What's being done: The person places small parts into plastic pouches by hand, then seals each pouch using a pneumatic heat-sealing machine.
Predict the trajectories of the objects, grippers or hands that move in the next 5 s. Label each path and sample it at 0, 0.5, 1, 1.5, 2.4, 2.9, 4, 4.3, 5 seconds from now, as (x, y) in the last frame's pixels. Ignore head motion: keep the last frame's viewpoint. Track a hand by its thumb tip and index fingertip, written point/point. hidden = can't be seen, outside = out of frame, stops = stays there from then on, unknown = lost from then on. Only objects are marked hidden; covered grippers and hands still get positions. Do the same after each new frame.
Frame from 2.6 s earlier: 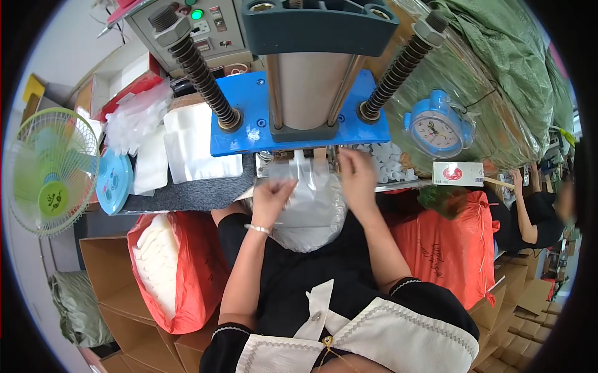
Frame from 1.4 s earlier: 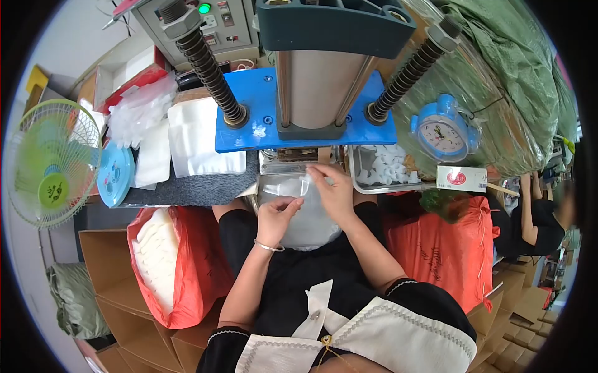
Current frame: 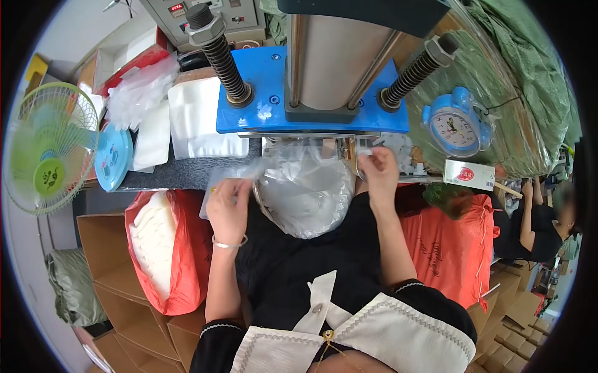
small clear plastic pouch: (230, 180) (290, 176) (305, 156) hidden hidden hidden hidden hidden hidden
small clear plastic pouch: hidden hidden hidden (226, 170) (292, 172) (304, 153) hidden hidden hidden
small clear plastic pouch: hidden hidden hidden hidden hidden hidden (296, 169) (302, 153) hidden
small clear plastic pouch: hidden hidden hidden hidden hidden hidden (215, 146) (215, 146) (297, 176)
left hand: (245, 183)/(242, 184) (305, 188)/(303, 189) (301, 155)/(300, 162) (244, 181)/(243, 173) (306, 188)/(304, 189) (301, 156)/(301, 160) (300, 180)/(300, 180) (298, 153)/(296, 159) (286, 195)/(278, 194)
right hand: (362, 156)/(366, 154) (314, 163)/(311, 154) (371, 161)/(373, 155) (368, 144)/(370, 143) (319, 159)/(321, 153) (368, 156)/(369, 149) (322, 157)/(328, 149) (375, 143)/(375, 137) (335, 167)/(338, 151)

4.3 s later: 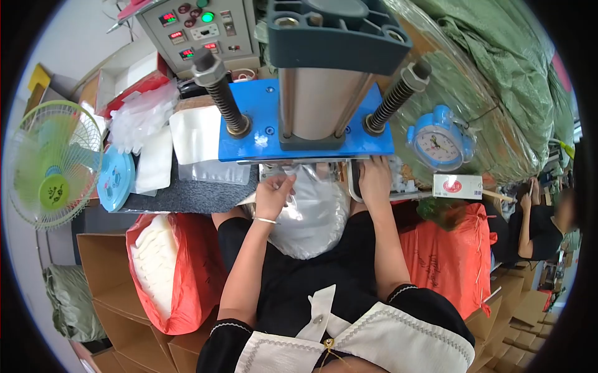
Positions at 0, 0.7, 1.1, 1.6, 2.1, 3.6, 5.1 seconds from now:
clear plastic bag of pouches: (310, 222) (310, 222) (310, 222) (310, 222) (310, 222) (323, 238) (326, 229)
small clear plastic pouch: (215, 173) (293, 199) (289, 196) (294, 193) (304, 182) hidden hidden
small white plastic spout: hidden (328, 186) (309, 184) (308, 176) hidden hidden hidden
left hand: (293, 177)/(292, 183) (282, 217)/(275, 216) (296, 211)/(293, 211) (295, 202)/(296, 206) (288, 181)/(290, 189) (258, 211)/(242, 206) (279, 214)/(280, 213)
right hand: (365, 164)/(365, 158) (328, 189)/(330, 175) (310, 179)/(311, 172) (321, 175)/(326, 169) (344, 173)/(345, 170) (341, 212)/(341, 210) (288, 220)/(285, 218)

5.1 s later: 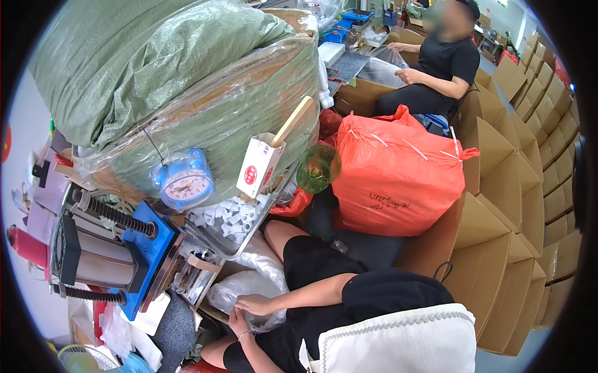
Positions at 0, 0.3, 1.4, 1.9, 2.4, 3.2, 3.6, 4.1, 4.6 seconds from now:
left hand: (236, 307)/(238, 304) (241, 308)/(238, 305) (239, 309)/(243, 305) (235, 307)/(240, 304) (228, 308)/(236, 310) (250, 304)/(230, 299) (242, 305)/(244, 305) (225, 306)/(230, 307) (229, 308)/(232, 310)
right hand: (236, 307)/(238, 306) (237, 306)/(240, 303) (249, 318)/(248, 313) (238, 312)/(239, 306) (239, 315)/(242, 309) (231, 301)/(236, 306) (248, 307)/(248, 303) (241, 303)/(239, 300) (232, 300)/(237, 304)

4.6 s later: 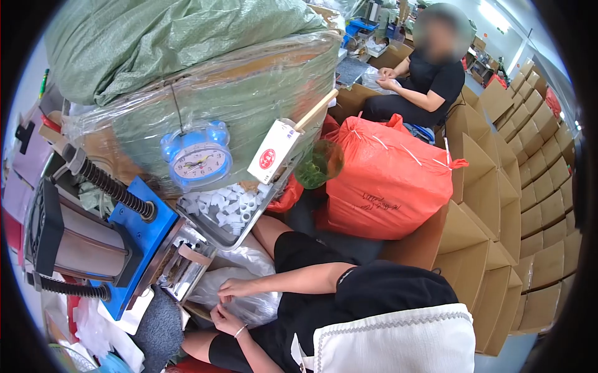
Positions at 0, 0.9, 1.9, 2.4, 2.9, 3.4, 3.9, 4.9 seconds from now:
clear plastic bag of pouches: (237, 297) (239, 296) (233, 295) (236, 300) (236, 319) (244, 306) (238, 328) hidden
left hand: (217, 305)/(219, 307) (220, 302)/(220, 301) (220, 295)/(223, 295) (274, 321)/(272, 326) (290, 339)/(282, 335) (299, 342)/(291, 341) (267, 350)/(274, 345) unknown
right hand: (220, 297)/(226, 301) (220, 301)/(222, 302) (245, 303)/(243, 301) (205, 265)/(203, 257) (225, 290)/(226, 289) (203, 253)/(200, 245) (230, 294)/(231, 294) outside

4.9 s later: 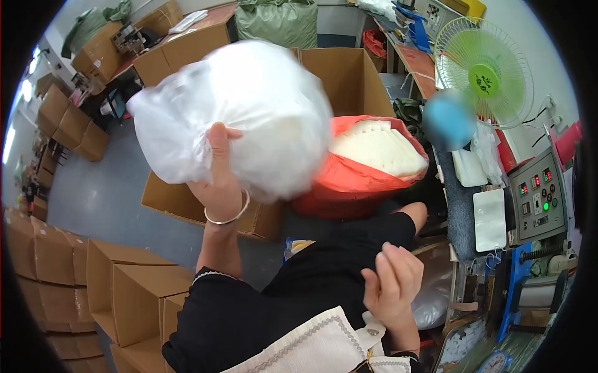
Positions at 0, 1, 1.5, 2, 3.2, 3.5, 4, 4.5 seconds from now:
clear plastic bag of pouches: (238, 121) (243, 190) hidden hidden hidden hidden hidden hidden
empty clear plastic liner bag: hidden hidden (429, 300) (427, 316) (430, 313) (428, 305) (408, 293) (414, 292)
left hand: (218, 127)/(229, 121) (269, 179)/(266, 177) (403, 292)/(417, 288) (389, 307)/(387, 298) (435, 264)/(439, 262) (415, 256)/(420, 252) (376, 265)/(387, 249) (423, 238)/(421, 237)
right hand: (366, 271)/(379, 257) (395, 286)/(402, 278) (430, 330)/(424, 330) (440, 341)/(439, 342) (424, 351)/(419, 352) (419, 338)/(419, 336) (376, 326)/(389, 323) (414, 331)/(420, 331)

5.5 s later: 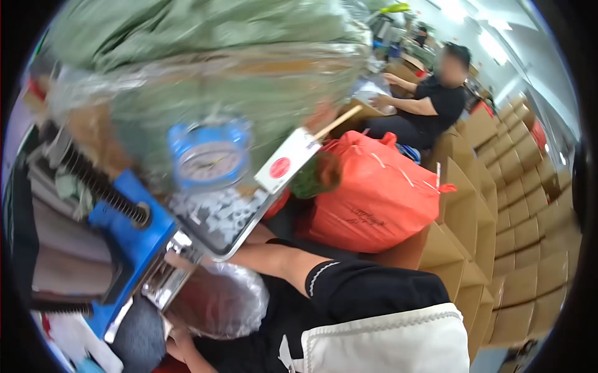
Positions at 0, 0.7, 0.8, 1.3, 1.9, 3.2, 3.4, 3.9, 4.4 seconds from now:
left hand: (185, 309)/(175, 299) (231, 313)/(224, 309) (230, 313)/(224, 308) (216, 307)/(203, 301) (175, 310)/(157, 306) (186, 316)/(162, 316) stops
right hand: (203, 245)/(197, 235) (232, 304)/(228, 300) (232, 304)/(228, 300) (220, 287)/(210, 277) (199, 251)/(193, 240) (211, 257)/(207, 246) unknown

